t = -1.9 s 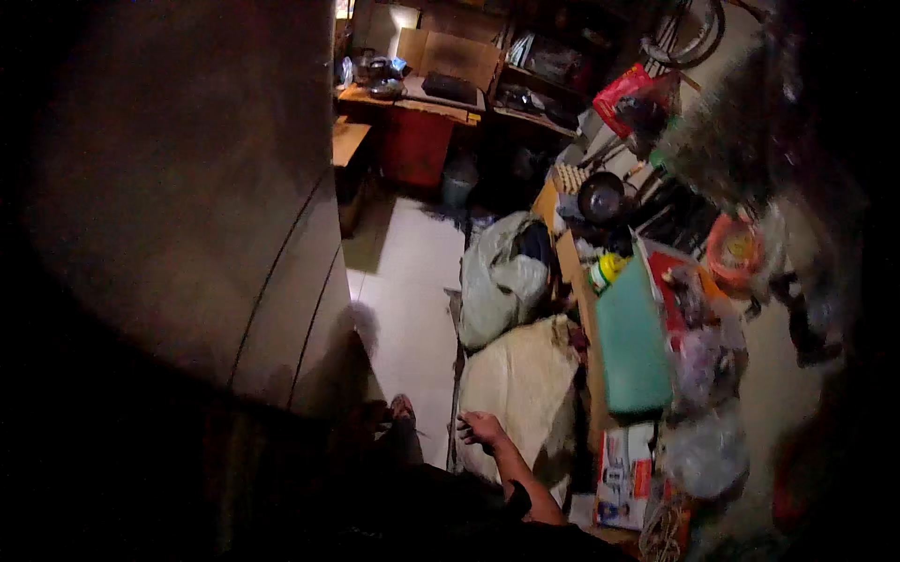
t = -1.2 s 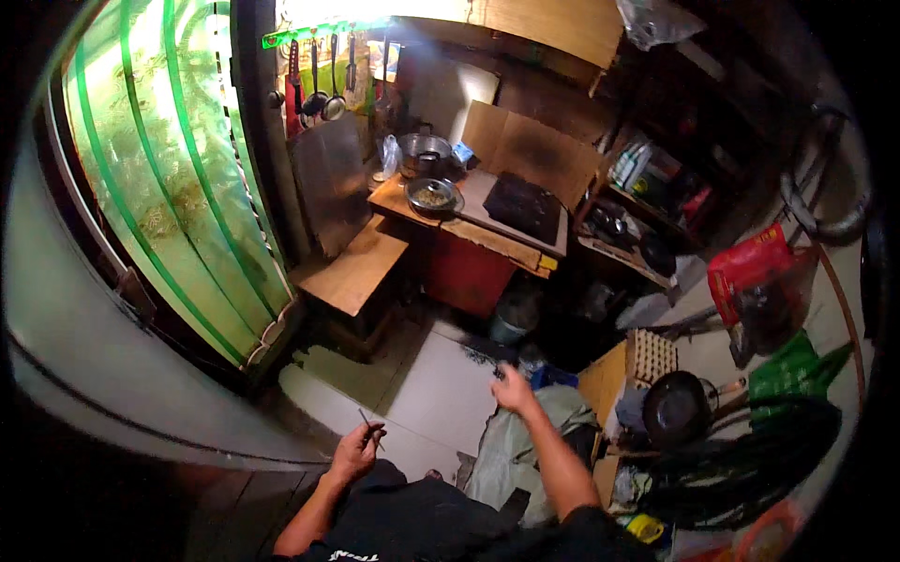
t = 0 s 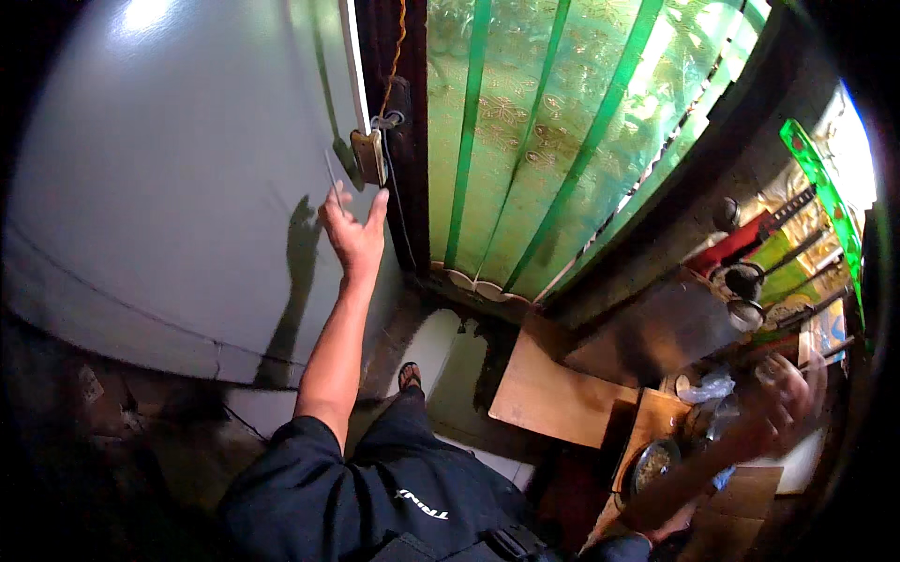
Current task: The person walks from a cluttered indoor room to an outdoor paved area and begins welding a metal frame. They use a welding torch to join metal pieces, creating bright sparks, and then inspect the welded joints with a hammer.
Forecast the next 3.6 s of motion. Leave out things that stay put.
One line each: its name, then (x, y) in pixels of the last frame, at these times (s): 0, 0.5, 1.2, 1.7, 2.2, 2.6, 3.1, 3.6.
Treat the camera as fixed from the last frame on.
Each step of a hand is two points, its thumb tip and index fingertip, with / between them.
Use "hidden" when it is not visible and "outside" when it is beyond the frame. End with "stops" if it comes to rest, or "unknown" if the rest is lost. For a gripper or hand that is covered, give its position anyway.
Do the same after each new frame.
thin gray welding rods: (336, 188) (346, 157) hidden hidden hidden hidden (508, 34) hidden
green plastic strip curtain: (562, 140) (562, 140) (566, 91) (626, 97) hidden hidden hidden hidden
left hand: (380, 200)/(341, 191) (370, 172)/(340, 156) (355, 316)/(337, 312) (357, 253)/(345, 254) (392, 155)/(384, 158) (414, 107)/(409, 109) (506, 34)/(504, 35) (574, 23)/(575, 24)
right hand: (750, 342)/(770, 328) (368, 146)/(366, 165) (519, 72)/(516, 74) (598, 29)/(596, 30) (519, 39)/(522, 40) (516, 46)/(519, 51) (544, 53)/(545, 58) (581, 37)/(579, 40)

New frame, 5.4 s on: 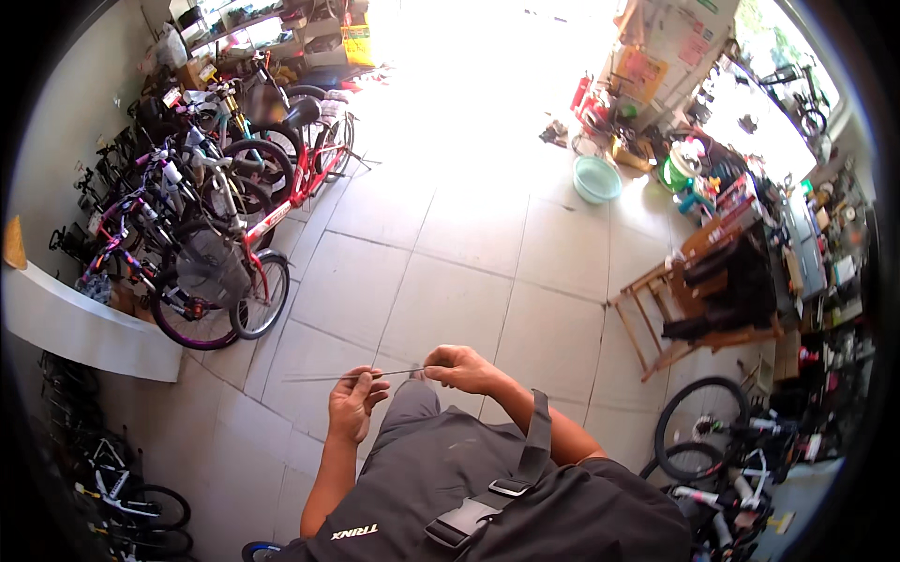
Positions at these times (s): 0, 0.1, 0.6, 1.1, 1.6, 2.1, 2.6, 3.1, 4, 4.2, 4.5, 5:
thin gray welding rods: (359, 375) (352, 319) (409, 107) (396, 87) (447, 16) (451, 20) outside (471, 4) (463, 27) (462, 31) (455, 27) (451, 20)
left hand: (365, 374)/(368, 369) (355, 317)/(357, 314) (417, 106)/(420, 109) (394, 82)/(395, 87) (450, 15)/(450, 18) (452, 18)/(453, 21) outside/(467, 1) (473, 3)/(473, 5) (464, 26)/(465, 29) (463, 29)/(464, 32) (455, 26)/(457, 27) (448, 18)/(449, 21)
right hand: (428, 370)/(428, 369) (424, 300)/(422, 300) (555, 290)/(555, 292) (514, 89)/(514, 93) (527, 117)/(530, 123) (525, 30)/(525, 33) (528, 61)/(532, 66) (535, 20)/(535, 22) (525, 29)/(525, 32) (519, 27)/(519, 29) (509, 30)/(510, 31) (464, 11)/(465, 12)

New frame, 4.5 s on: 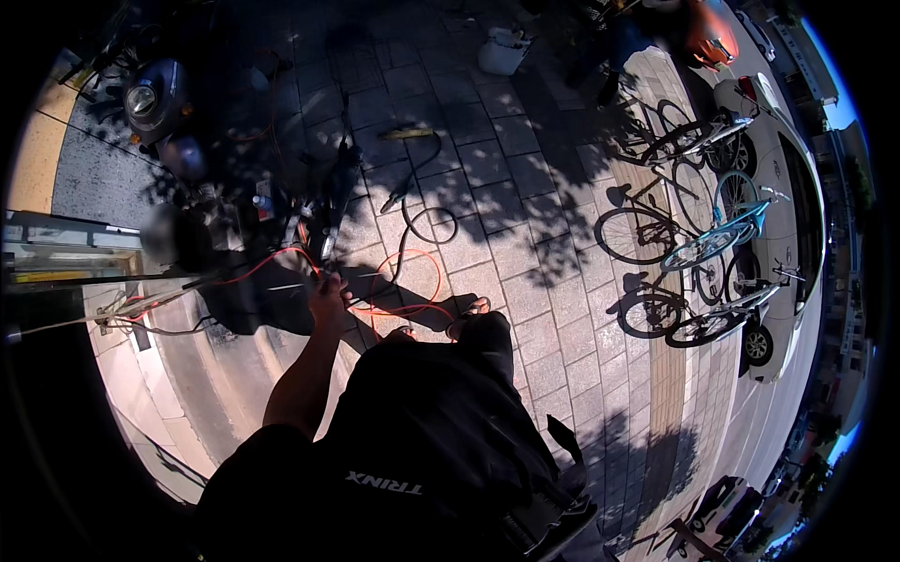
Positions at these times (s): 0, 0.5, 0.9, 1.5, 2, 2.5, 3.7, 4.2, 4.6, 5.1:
thin gray welding rods: (323, 281) (369, 223) (406, 140) (359, 109) (358, 106) (388, 112) (376, 92) (363, 97) stops
yellow welding electrode holder: (408, 133) (408, 133) (408, 133) (397, 131) (409, 126) (407, 115) (405, 96) stops
left hand: (331, 275)/(338, 280) (366, 210)/(371, 213) (408, 127)/(413, 134) (356, 106)/(358, 108) (357, 104)/(358, 104) (387, 103)/(390, 110) (375, 89)/(376, 92) (362, 93)/(363, 95) stops
right hand: (513, 403)/(511, 406) (598, 164)/(599, 165) (512, 101)/(515, 98) (414, 134)/(407, 118) (410, 136)/(409, 140) (413, 120)/(408, 124) (409, 100)/(402, 103) (417, 95)/(400, 104) stops

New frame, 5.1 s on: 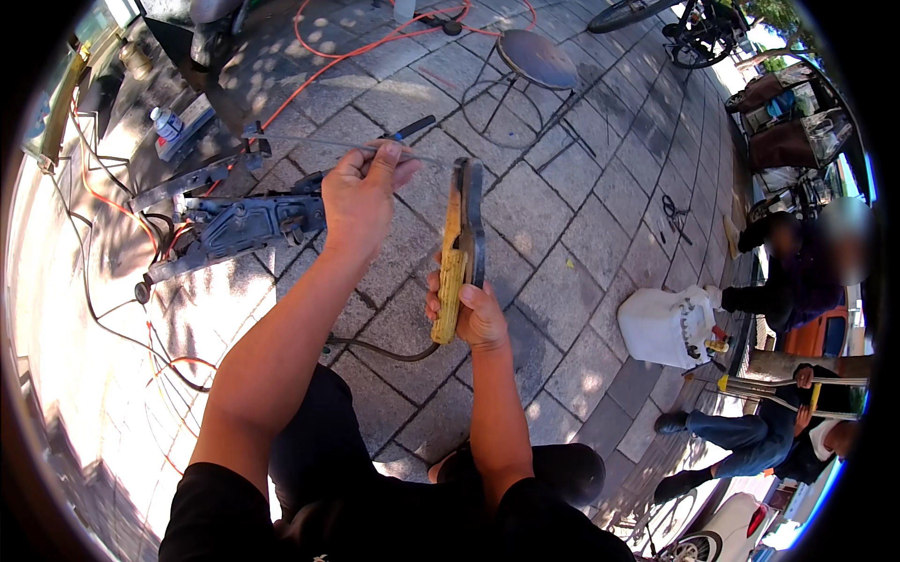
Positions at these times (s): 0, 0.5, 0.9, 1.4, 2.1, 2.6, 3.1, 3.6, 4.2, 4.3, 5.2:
thin gray welding rods: (375, 150) (377, 153) (376, 187) (300, 201) (271, 221) (275, 223) (282, 219) (258, 246) (227, 322) (261, 336) (66, 319)
yellow welding electrode holder: (458, 250) (454, 251) (461, 276) (390, 275) (377, 303) (389, 302) (391, 296) (404, 307) (372, 348) (372, 346) (340, 339)
left hand: (392, 143)/(398, 148) (384, 145)/(389, 150) (392, 177)/(396, 186) (299, 196)/(333, 210) (278, 224)/(308, 230) (289, 224)/(317, 228) (290, 219)/(327, 229) (292, 214)/(329, 219) (219, 304)/(250, 288) (243, 311)/(276, 296) (46, 322)/(57, 301)
right hand: (468, 286)/(440, 257) (492, 272)/(439, 255) (472, 290)/(437, 276) (392, 371)/(424, 285) (392, 386)/(416, 304) (398, 389)/(421, 305) (400, 388)/(423, 302) (418, 373)/(407, 324) (396, 383)/(376, 371) (397, 383)/(375, 365) (356, 383)/(366, 371)

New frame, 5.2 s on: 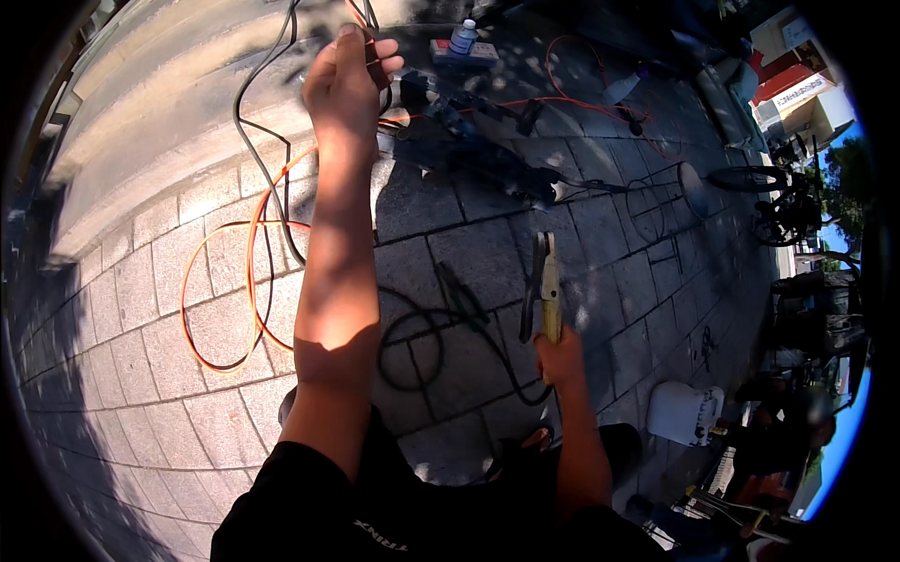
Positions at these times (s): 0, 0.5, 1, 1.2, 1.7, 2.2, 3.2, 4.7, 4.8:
thin gray welding rods: (374, 62) (369, 24) (416, 35) hidden hidden hidden hidden hidden hidden
yellow welding electrode holder: (546, 295) (532, 189) (513, 174) (518, 171) (512, 172) (515, 165) (533, 207) (528, 170) (518, 170)
left hand: (349, 31)/(374, 38) (315, 39)/(354, 32) (401, 51)/(414, 16) (454, 73)/(462, 37) (463, 78)/(476, 45) (444, 61)/(446, 16) (560, 149)/(554, 106) (431, 78)/(431, 33) (436, 82)/(438, 36)
right hand: (541, 333)/(545, 329) (533, 238)/(543, 228) (519, 220)/(529, 210) (522, 219)/(531, 212) (522, 221)/(530, 213) (522, 214)/(531, 206) (523, 212)/(527, 201) (526, 223)/(535, 211) (522, 222)/(530, 210)

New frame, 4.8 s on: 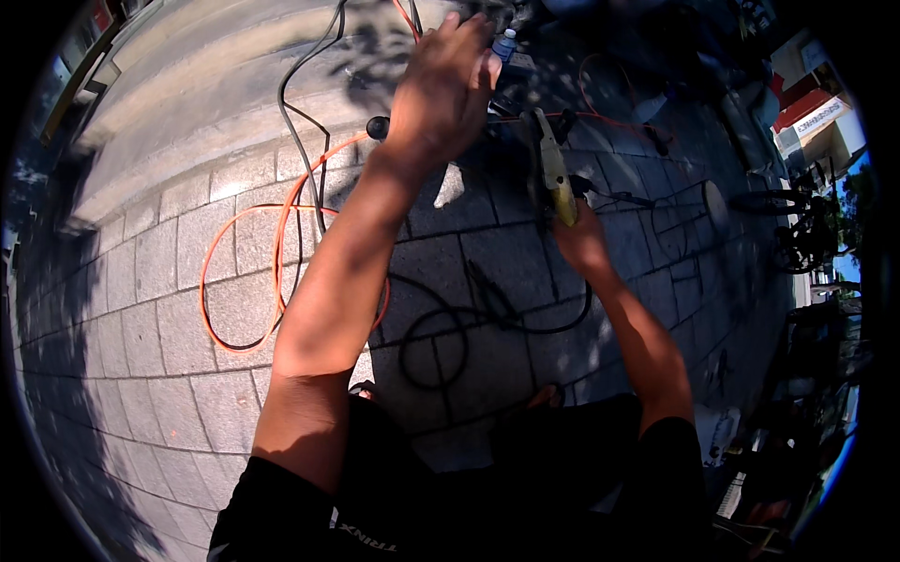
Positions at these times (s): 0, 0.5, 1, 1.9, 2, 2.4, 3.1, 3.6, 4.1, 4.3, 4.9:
left hand: (494, 60)/(495, 23) (524, 81)/(518, 41) (556, 102)/(552, 61) (546, 96)/(545, 58) (540, 95)/(541, 59) (501, 63)/(493, 32) (514, 76)/(512, 43) (524, 84)/(518, 51) (522, 88)/(521, 53) (481, 57)/(475, 21) (481, 63)/(479, 29)

